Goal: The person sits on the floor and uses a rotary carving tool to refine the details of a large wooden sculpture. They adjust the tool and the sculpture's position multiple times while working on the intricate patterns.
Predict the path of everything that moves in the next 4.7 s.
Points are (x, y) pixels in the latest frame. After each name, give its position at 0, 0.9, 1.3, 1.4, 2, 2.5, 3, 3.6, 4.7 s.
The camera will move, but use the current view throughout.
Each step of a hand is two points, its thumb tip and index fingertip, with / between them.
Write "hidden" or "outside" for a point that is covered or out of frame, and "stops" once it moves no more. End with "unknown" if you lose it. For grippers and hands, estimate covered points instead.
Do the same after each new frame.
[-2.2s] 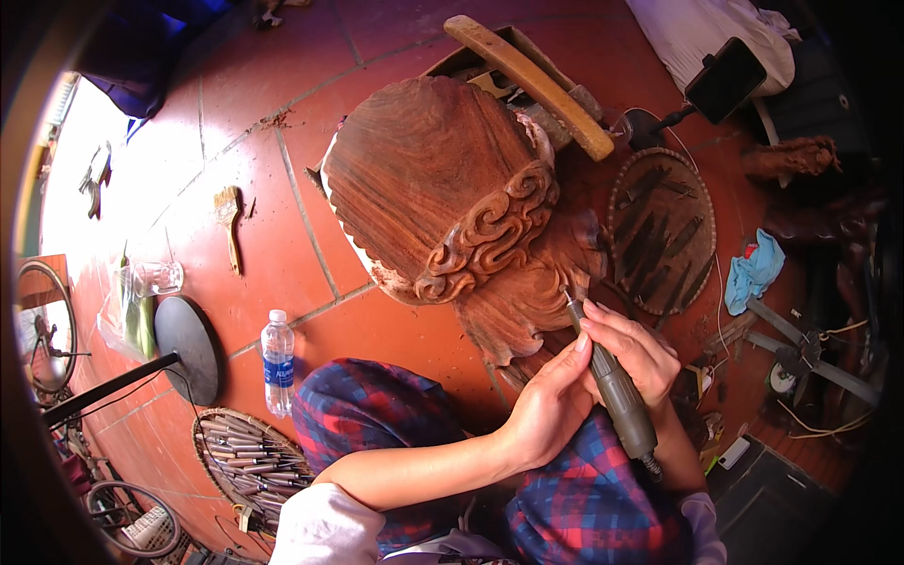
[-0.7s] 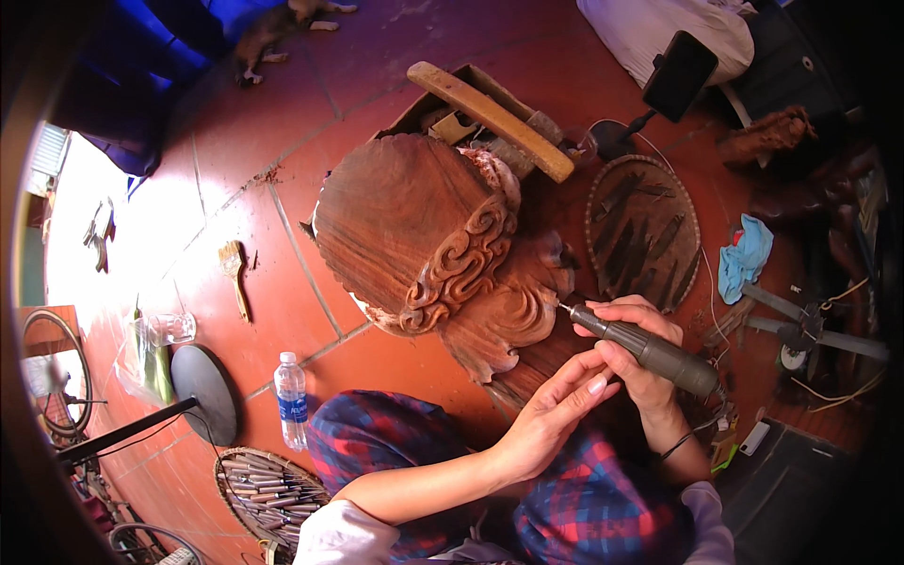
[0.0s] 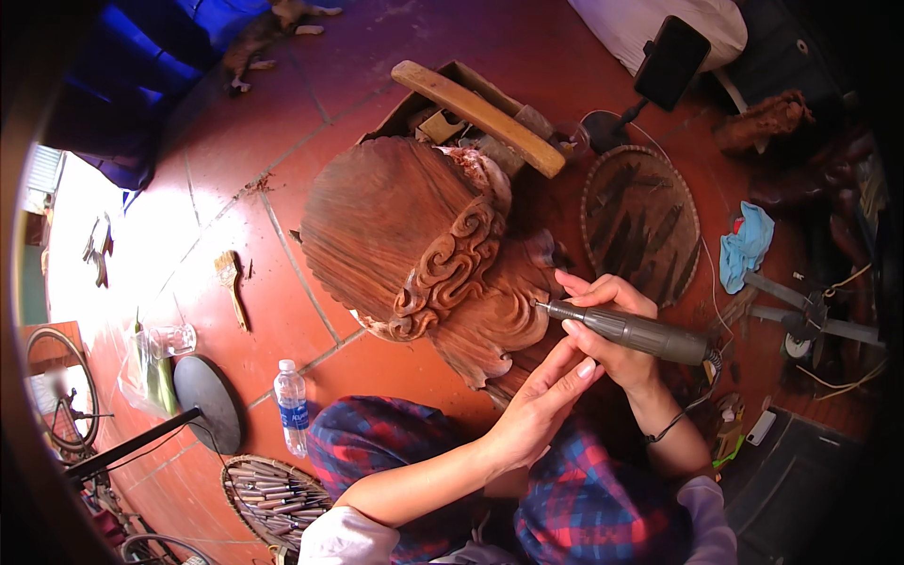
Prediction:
gray rotary carving tool: (631, 332) (626, 334) (626, 334) (625, 336) (625, 337) (625, 340) (617, 348) (619, 331) (618, 338)
left hand: (587, 365)/(594, 322) (580, 358)/(590, 321) (580, 357)/(591, 320) (580, 358)/(591, 322) (577, 359)/(586, 322) (577, 357)/(587, 324) (569, 363)/(585, 333) (571, 348)/(585, 315) (567, 341)/(591, 316)
right hand: (571, 321)/(578, 307) (567, 322)/(577, 314) (570, 326)/(577, 313) (569, 326)/(577, 315) (565, 326)/(576, 315) (565, 328)/(575, 317) (555, 338)/(563, 326) (559, 325)/(567, 309) (559, 334)/(567, 313)

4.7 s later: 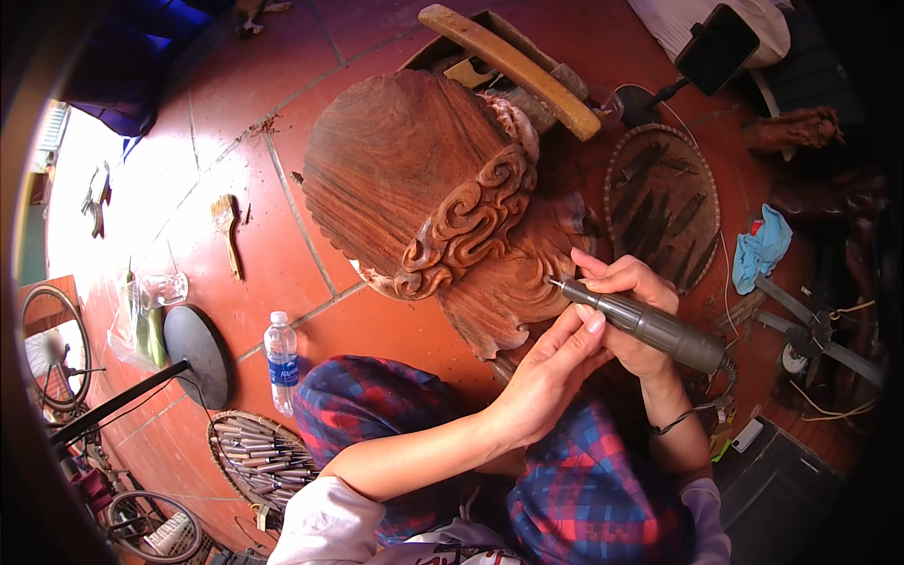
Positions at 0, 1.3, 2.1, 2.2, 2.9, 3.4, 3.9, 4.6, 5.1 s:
gray rotary carving tool: (643, 322) (626, 380) (600, 380) (603, 379) (596, 386) (602, 390) (599, 378) (596, 378) (600, 360)
left hand: (590, 318)/(614, 294) (584, 342)/(613, 319) (571, 335)/(604, 323) (572, 329)/(605, 317) (567, 342)/(601, 327) (569, 347)/(600, 332) (564, 327)/(600, 319) (559, 330)/(595, 319) (560, 310)/(595, 296)
right hand: (580, 309)/(592, 287) (587, 347)/(602, 306) (571, 346)/(574, 309) (573, 340)/(576, 302) (573, 348)/(572, 315) (566, 357)/(572, 319) (568, 344)/(573, 303) (567, 342)/(567, 304) (568, 328)/(568, 283)

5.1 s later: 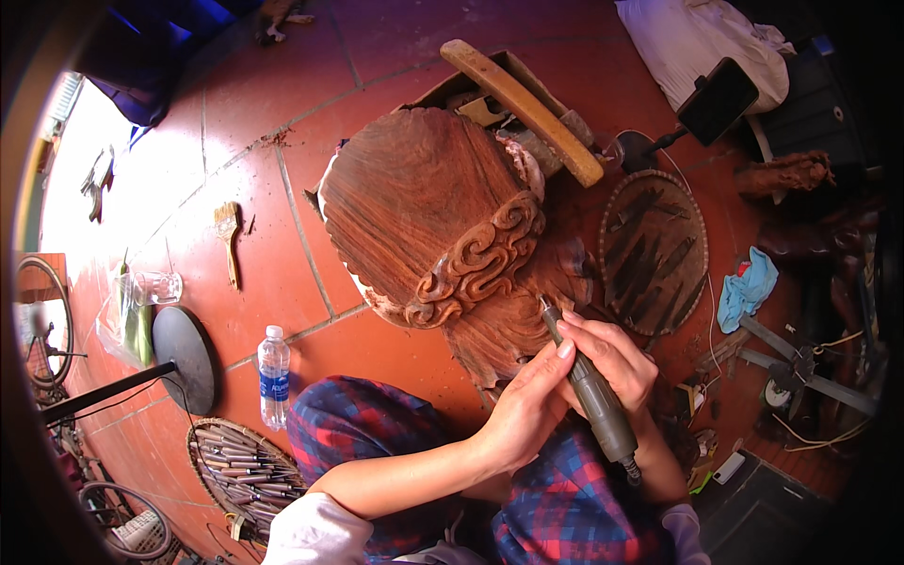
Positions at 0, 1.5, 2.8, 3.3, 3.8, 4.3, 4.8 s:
gray rotary carving tool: (593, 391) (590, 406) (614, 399) (640, 334) (641, 329) (630, 337) (616, 333)
left hand: (559, 345)/(590, 333) (557, 360)/(591, 353) (584, 406)/(588, 390) (598, 421)/(581, 381) (596, 408)/(580, 367) (585, 417)/(565, 381) (578, 413)/(558, 373)
right hand: (565, 361)/(568, 320) (564, 371)/(568, 336) (572, 380)/(582, 340) (604, 332)/(596, 312) (602, 326)/(598, 305) (589, 336)/(585, 314) (577, 334)/(574, 313)

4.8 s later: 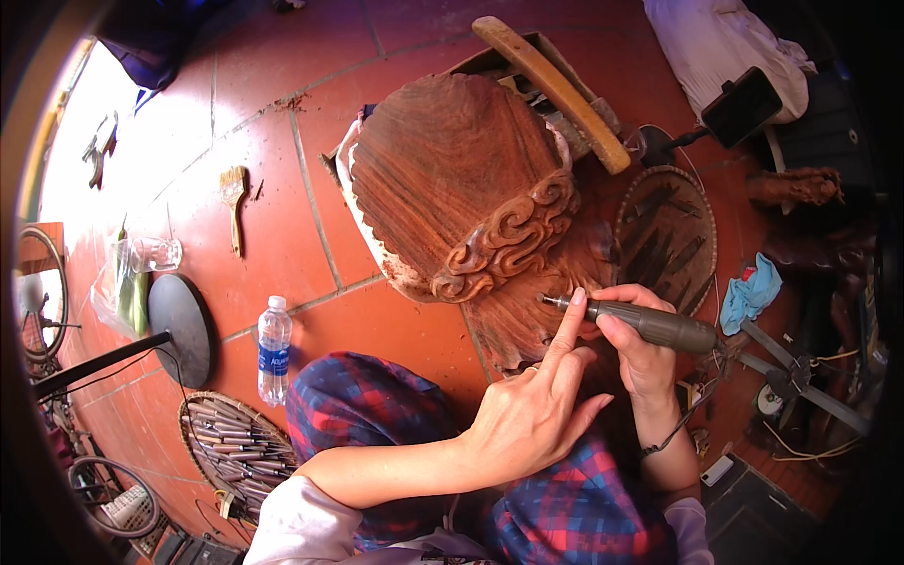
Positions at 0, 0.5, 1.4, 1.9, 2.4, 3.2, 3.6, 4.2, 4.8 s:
gray rotary carving tool: (641, 321) (656, 324) (662, 317) (661, 315) (652, 323) (639, 341) (653, 340) (658, 324) (654, 343)
left hand: (599, 400)/(583, 358) (609, 402)/(594, 359) (613, 392)/(599, 352) (613, 393)/(599, 351) (603, 399)/(588, 357) (590, 403)/(574, 361) (599, 401)/(588, 363) (606, 383)/(596, 340) (600, 402)/(590, 363)
right hand: (603, 319)/(600, 297) (619, 320)/(613, 299) (622, 311)/(615, 291) (621, 309)/(614, 292) (610, 318)/(604, 298) (589, 335)/(594, 307) (604, 332)/(610, 306) (609, 313)/(615, 288) (604, 332)/(610, 309)

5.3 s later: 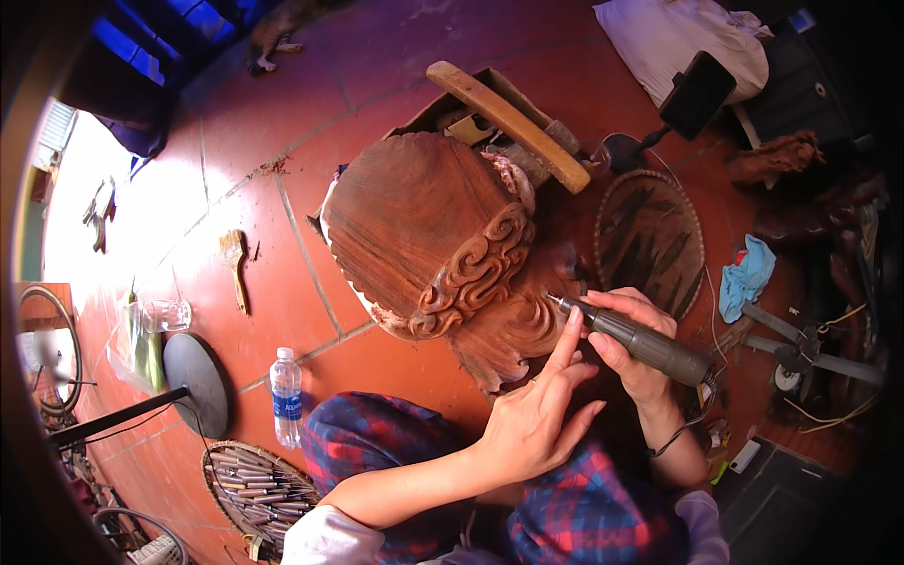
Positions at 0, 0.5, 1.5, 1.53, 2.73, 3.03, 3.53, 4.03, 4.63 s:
gray rotary carving tool: (637, 339) (642, 320) (633, 313) (633, 311) (630, 325) (634, 319) (650, 325) (621, 422) (583, 430)
left hand: (596, 404)/(587, 372) (594, 415)/(592, 391) (599, 398)/(595, 358) (599, 396)/(595, 356) (601, 407)/(600, 364) (602, 406)/(602, 362) (603, 418)/(608, 380) (570, 398)/(596, 381) (568, 396)/(586, 395)
right hand: (592, 332)/(593, 302) (586, 321)/(592, 304) (582, 319)/(582, 303) (582, 317)/(582, 302) (580, 339)/(581, 316) (585, 332)/(585, 308) (601, 332)/(605, 309) (571, 422)/(600, 384) (710, 451)/(714, 441)

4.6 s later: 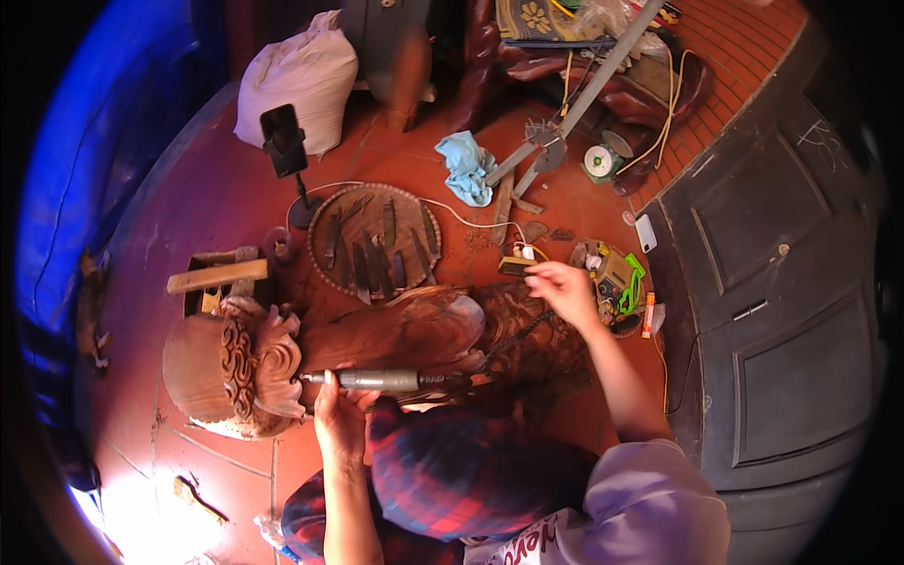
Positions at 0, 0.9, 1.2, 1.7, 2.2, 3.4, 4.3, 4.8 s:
gray rotary carving tool: (371, 380) (325, 383) (346, 385) (404, 282) (644, 166) (577, 248) (557, 239) (550, 233)
left hand: (323, 374)/(348, 362) (284, 370)/(303, 353) (292, 373)/(311, 356) (372, 298)/(372, 279) (369, 322)/(339, 292) (317, 351)/(294, 336) (321, 354)/(299, 338) (323, 353)/(303, 339)
right hand: (532, 279)/(526, 271) (609, 325)/(617, 290) (622, 315)/(615, 296) (451, 291)/(420, 246) (647, 179)/(657, 162) (574, 264)/(579, 246) (556, 252)/(556, 237) (557, 240)/(555, 232)

